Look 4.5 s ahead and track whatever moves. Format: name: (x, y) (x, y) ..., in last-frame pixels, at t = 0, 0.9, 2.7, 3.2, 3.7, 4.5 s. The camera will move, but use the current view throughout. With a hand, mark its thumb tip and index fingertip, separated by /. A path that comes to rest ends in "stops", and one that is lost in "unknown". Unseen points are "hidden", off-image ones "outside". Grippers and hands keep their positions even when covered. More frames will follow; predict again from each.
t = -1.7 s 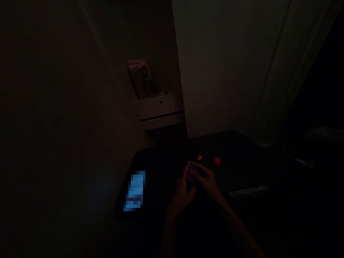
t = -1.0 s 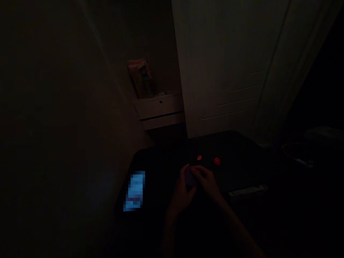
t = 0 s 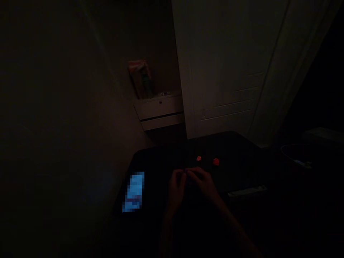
purple clay disc: (185, 174) (186, 175) (189, 177) (189, 177) (191, 178) (189, 155)
left hand: (186, 173)/(185, 173) (183, 173)/(183, 179) (185, 174)/(183, 174) (186, 174)/(184, 174) (188, 174)/(189, 178) (182, 171)/(182, 171)

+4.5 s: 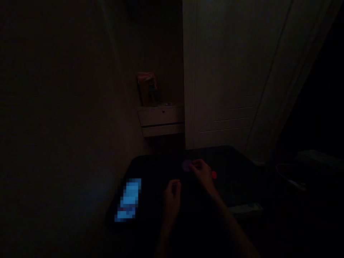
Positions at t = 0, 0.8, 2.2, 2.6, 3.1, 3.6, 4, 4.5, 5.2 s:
left hand: (180, 182)/(180, 182) (182, 184)/(184, 186) (201, 158)/(195, 152) (202, 159)/(197, 153) (196, 153)/(192, 149) (190, 161)/(187, 154) (189, 166)/(187, 156) (188, 170)/(188, 158) (189, 172)/(188, 156)
right hand: (190, 165)/(192, 164) (197, 171)/(195, 168) (200, 177)/(197, 172) (199, 177)/(197, 172) (200, 177)/(199, 170) (193, 169)/(193, 168) stops

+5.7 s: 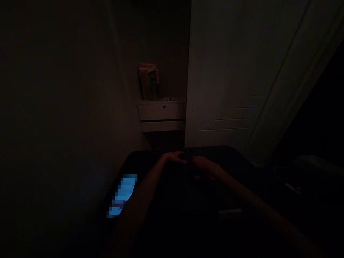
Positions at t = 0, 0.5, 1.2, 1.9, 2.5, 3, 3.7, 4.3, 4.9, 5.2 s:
left hand: (186, 164)/(184, 154) (187, 158)/(184, 154) (197, 162)/(197, 154) (192, 148)/(189, 144) (168, 143)/(171, 143) (166, 141)/(169, 142) (167, 137)/(166, 137) (161, 138)/(161, 139) (173, 133)/(169, 132) (174, 138)/(171, 137)
right hand: (192, 166)/(188, 165) (196, 166)/(192, 166) (187, 156)/(184, 152) (192, 147)/(190, 145) (177, 159)/(176, 155) (175, 160)/(174, 154) (175, 158)/(175, 149) (175, 158)/(176, 150) (175, 157)/(177, 150) (179, 156)/(178, 149)

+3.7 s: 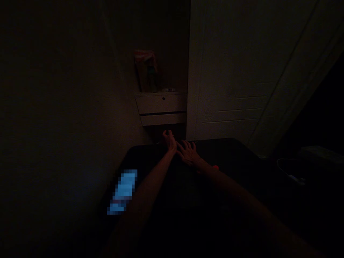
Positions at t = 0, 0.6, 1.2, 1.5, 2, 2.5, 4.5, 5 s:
left hand: (168, 130)/(167, 130) (161, 131)/(162, 132) (174, 126)/(170, 125) (175, 131)/(172, 130) (202, 153)/(199, 144) (204, 153)/(203, 142) unknown
right hand: (176, 151)/(177, 142) (176, 152)/(177, 144) (177, 151)/(179, 144) (181, 149)/(180, 143) (193, 128)/(194, 125) (185, 131)/(188, 128) (172, 139)/(174, 139) (164, 139)/(167, 133)

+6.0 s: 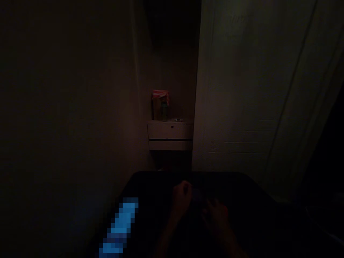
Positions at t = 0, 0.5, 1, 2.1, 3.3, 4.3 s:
pink-orange clay piece: (194, 210) (183, 209) (178, 211) (179, 211) (178, 213) (179, 209)
left hand: (190, 185)/(193, 187) (184, 204)/(185, 204) (179, 210)/(179, 210) (180, 212)/(179, 212) (179, 209)/(180, 216) (179, 209)/(178, 207)
right hand: (204, 207)/(200, 200) (183, 208)/(180, 206) (180, 214)/(175, 212) (180, 212)/(177, 210) (180, 215)/(178, 214) (182, 210)/(179, 210)

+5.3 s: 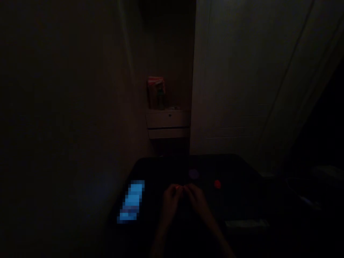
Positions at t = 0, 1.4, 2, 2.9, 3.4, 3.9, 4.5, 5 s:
left hand: (182, 187)/(182, 188) (181, 188)/(180, 195) (182, 190)/(183, 195) (182, 186)/(181, 188) (179, 182)/(181, 182) (176, 182)/(179, 179) (185, 189)/(186, 188) (182, 188)/(184, 186)
right hand: (184, 186)/(181, 191) (181, 192)/(178, 190) (183, 193)/(182, 193) (187, 185)/(187, 185) (188, 184)/(186, 187) (188, 185)/(187, 182) (186, 187)/(184, 188) (184, 189)/(182, 188)

